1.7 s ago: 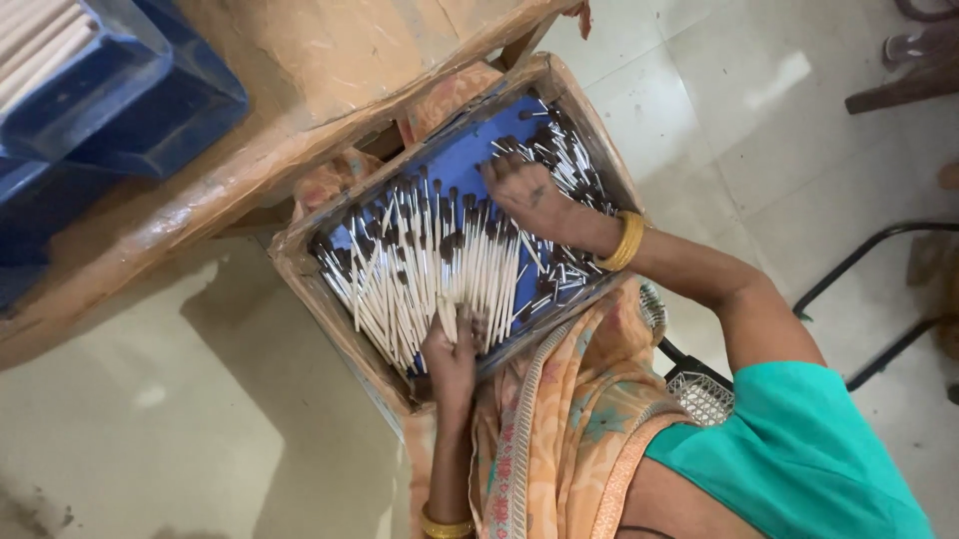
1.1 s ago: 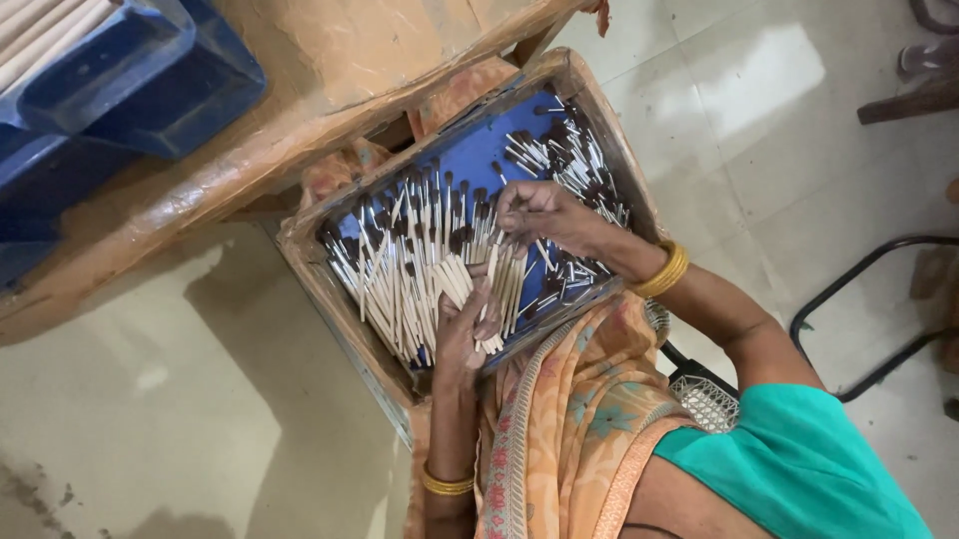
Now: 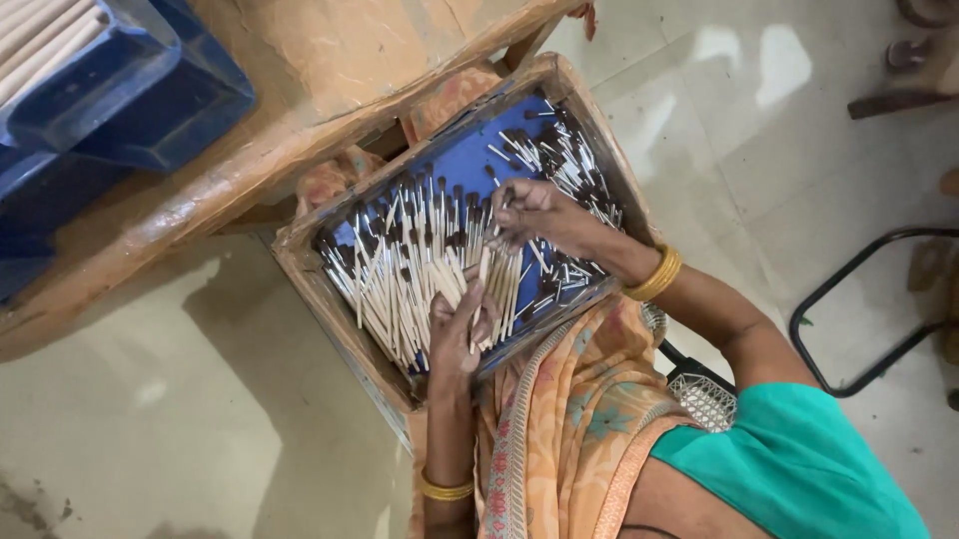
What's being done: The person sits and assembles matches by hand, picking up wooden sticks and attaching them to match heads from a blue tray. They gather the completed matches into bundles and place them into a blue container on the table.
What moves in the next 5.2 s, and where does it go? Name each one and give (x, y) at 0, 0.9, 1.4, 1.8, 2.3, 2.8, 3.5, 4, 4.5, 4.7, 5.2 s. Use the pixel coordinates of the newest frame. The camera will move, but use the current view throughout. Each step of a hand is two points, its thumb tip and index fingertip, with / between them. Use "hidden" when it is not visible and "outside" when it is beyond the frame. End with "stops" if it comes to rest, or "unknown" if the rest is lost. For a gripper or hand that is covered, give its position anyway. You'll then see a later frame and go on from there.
small bunch of wooden sticks: (454, 292) (441, 303) (459, 296) (443, 324) (456, 288) (463, 288) (439, 313) (451, 294) (444, 314) (441, 311) (454, 284)
left hand: (476, 288)/(484, 274) (462, 301)/(463, 286) (481, 291)/(481, 277) (459, 323)/(461, 313) (477, 288)/(485, 271) (486, 287)/(496, 278) (454, 313)/(459, 303) (475, 296)/(477, 280) (457, 320)/(459, 302) (458, 309)/(452, 290) (474, 286)/(480, 264)
right hand: (501, 214)/(495, 214) (485, 180)/(486, 176) (487, 240)/(488, 246) (510, 137)/(500, 117) (502, 211)/(495, 213) (506, 237)/(503, 239) (509, 173)/(496, 158) (486, 242)/(483, 241) (544, 162)/(525, 143) (533, 153)/(513, 130) (500, 211)/(494, 212)

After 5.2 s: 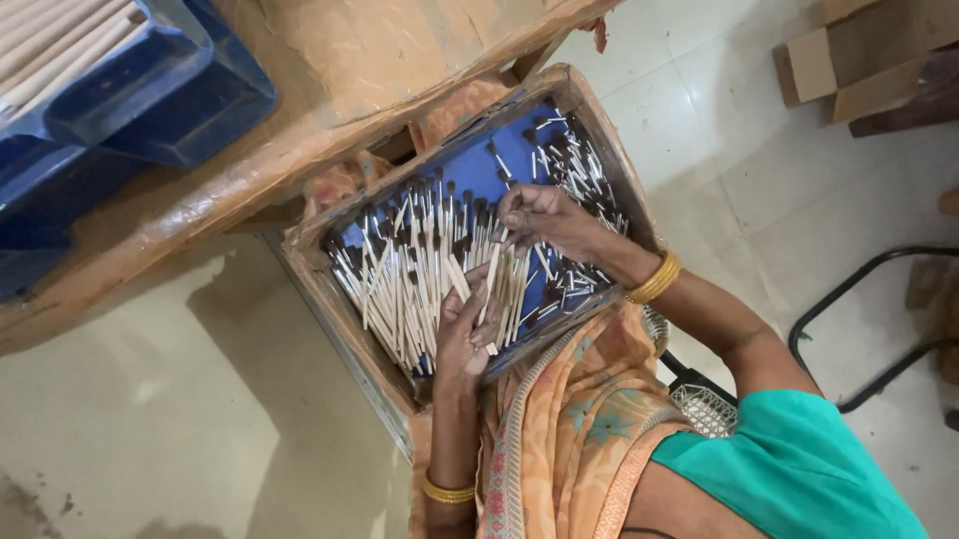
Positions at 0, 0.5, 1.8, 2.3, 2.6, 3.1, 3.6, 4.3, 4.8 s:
small bunch of wooden sticks: (463, 287) (463, 296) (455, 319) (483, 304) (491, 290) hidden hidden hidden hidden
left hand: (482, 290)/(489, 269) (470, 305)/(464, 285) (465, 319)/(467, 301) (476, 307)/(489, 291) (491, 303)/(493, 293) (394, 292)/(382, 283) (510, 289)/(479, 248) (466, 288)/(437, 251) (430, 308)/(377, 284)
right hand: (510, 216)/(504, 217) (500, 204)/(493, 195) (542, 182)/(519, 159) (496, 236)/(490, 236) (494, 254)/(494, 257) (494, 199)/(461, 203) (515, 220)/(506, 203) (495, 219)/(485, 190) (497, 298)/(481, 260)

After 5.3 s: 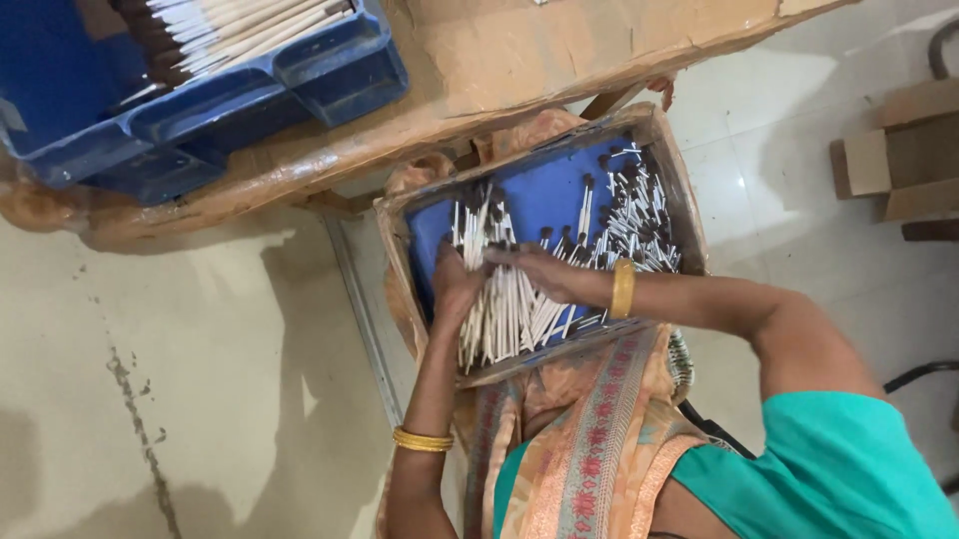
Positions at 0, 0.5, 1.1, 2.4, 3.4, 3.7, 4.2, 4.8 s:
large bundle of dark-tipped sticks: (484, 273) (509, 286) (530, 200) (509, 227) (513, 204) (512, 183) outside outside
left hand: (492, 257)/(443, 241) (513, 310)/(499, 275) (549, 256)/(510, 212) (531, 236)/(517, 205) (519, 228)/(505, 198) (522, 220)/(507, 197) outside outside
right hand: (494, 258)/(514, 248) (505, 296)/(534, 284) (531, 235)/(530, 217) (523, 253)/(515, 185) (517, 237)/(506, 209) (514, 225)/(500, 184) outside outside

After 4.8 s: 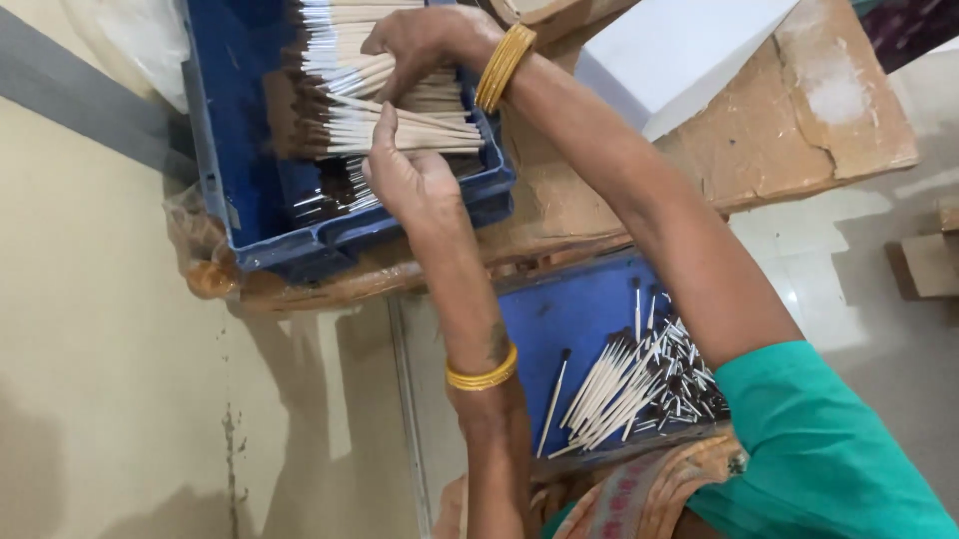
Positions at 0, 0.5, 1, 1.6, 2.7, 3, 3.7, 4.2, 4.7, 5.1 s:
large bundle of dark-tipped sticks: (382, 105) (394, 116) (394, 130) stops
small bundle of dark-tipped sticks: (611, 389) (611, 389) (611, 389) (616, 368) (580, 345) (577, 324) (634, 344) (605, 338) (616, 310) outside
left hand: (386, 105)/(381, 97) (285, 98)/(234, 97) (423, 273)/(409, 244) (651, 417)/(601, 352) (580, 366)/(572, 340) (597, 350)/(596, 331) (650, 350)/(640, 325) (632, 344)/(622, 322) (656, 341)/(606, 297) (513, 322)/(458, 304)
right hand: (390, 106)/(380, 70) (344, 102)/(315, 60) (552, 199)/(536, 172) (651, 335)/(633, 327) (658, 336)/(660, 313) (660, 324)/(662, 302) (670, 369)/(648, 305) (628, 393)/(620, 313) (601, 328)/(597, 301) (444, 46)/outside

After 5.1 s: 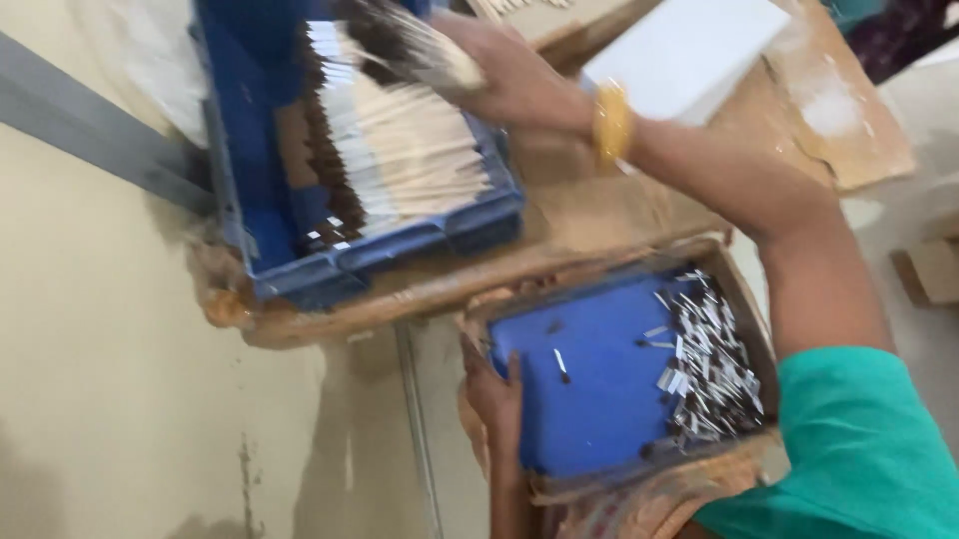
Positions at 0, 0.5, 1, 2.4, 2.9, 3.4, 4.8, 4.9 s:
small bundle of dark-tipped sticks: (412, 48) (359, 35) hidden (355, 32) stops
thick bundle of plain wooden sticks: hidden hidden hidden outside outside hidden (585, 186) (586, 178)
left hand: (516, 352)/(460, 335) (480, 338)/(433, 324) (492, 364)/(459, 341) unknown
right hand: (438, 92)/(415, 43) (392, 49)/outside (569, 386)/(562, 380) outside outside unknown

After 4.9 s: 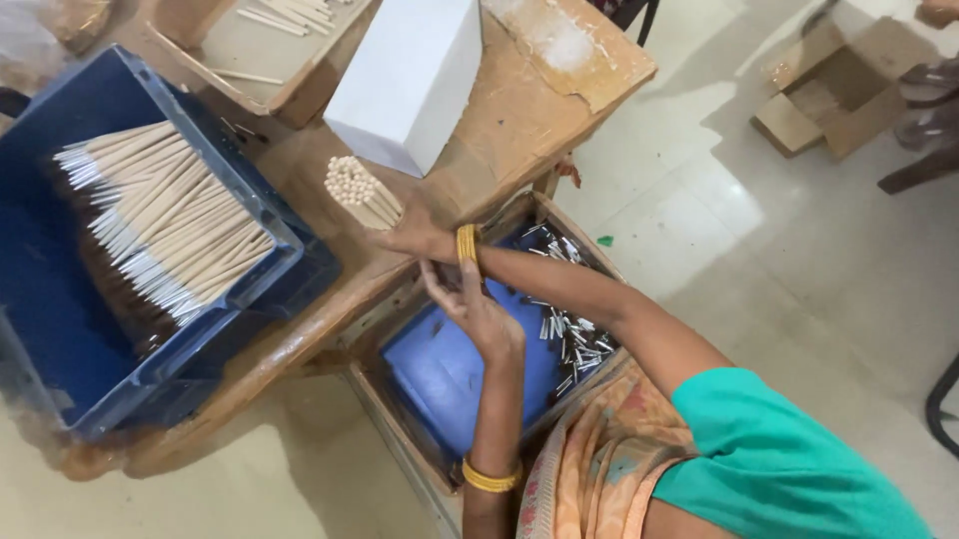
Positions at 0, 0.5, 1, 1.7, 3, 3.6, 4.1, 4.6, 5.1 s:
thick bundle of plain wooden sticks: (367, 198) (352, 203) (456, 301) (474, 377) (503, 382) (500, 384) (495, 383) (503, 386) (505, 387)
few plain wooden sticks: hidden hidden hidden hidden hidden (558, 397) (533, 341) stops
pile of dark and silver heads: (572, 322) (572, 322) (572, 322) (563, 283) (541, 272) stops
left hand: (463, 262)/(421, 254) (526, 288)/(541, 259) (474, 330)/(463, 305) (482, 366)/(476, 354) (520, 381)/(511, 356) stops
right hand: (360, 234)/(359, 164) (357, 234)/(349, 182) (471, 331)/(445, 314) (560, 391)/(555, 379) (521, 362)/(516, 355) (558, 395)/(515, 394) (528, 370)/(525, 363) (525, 334)/(526, 341) (522, 362)/(523, 362)

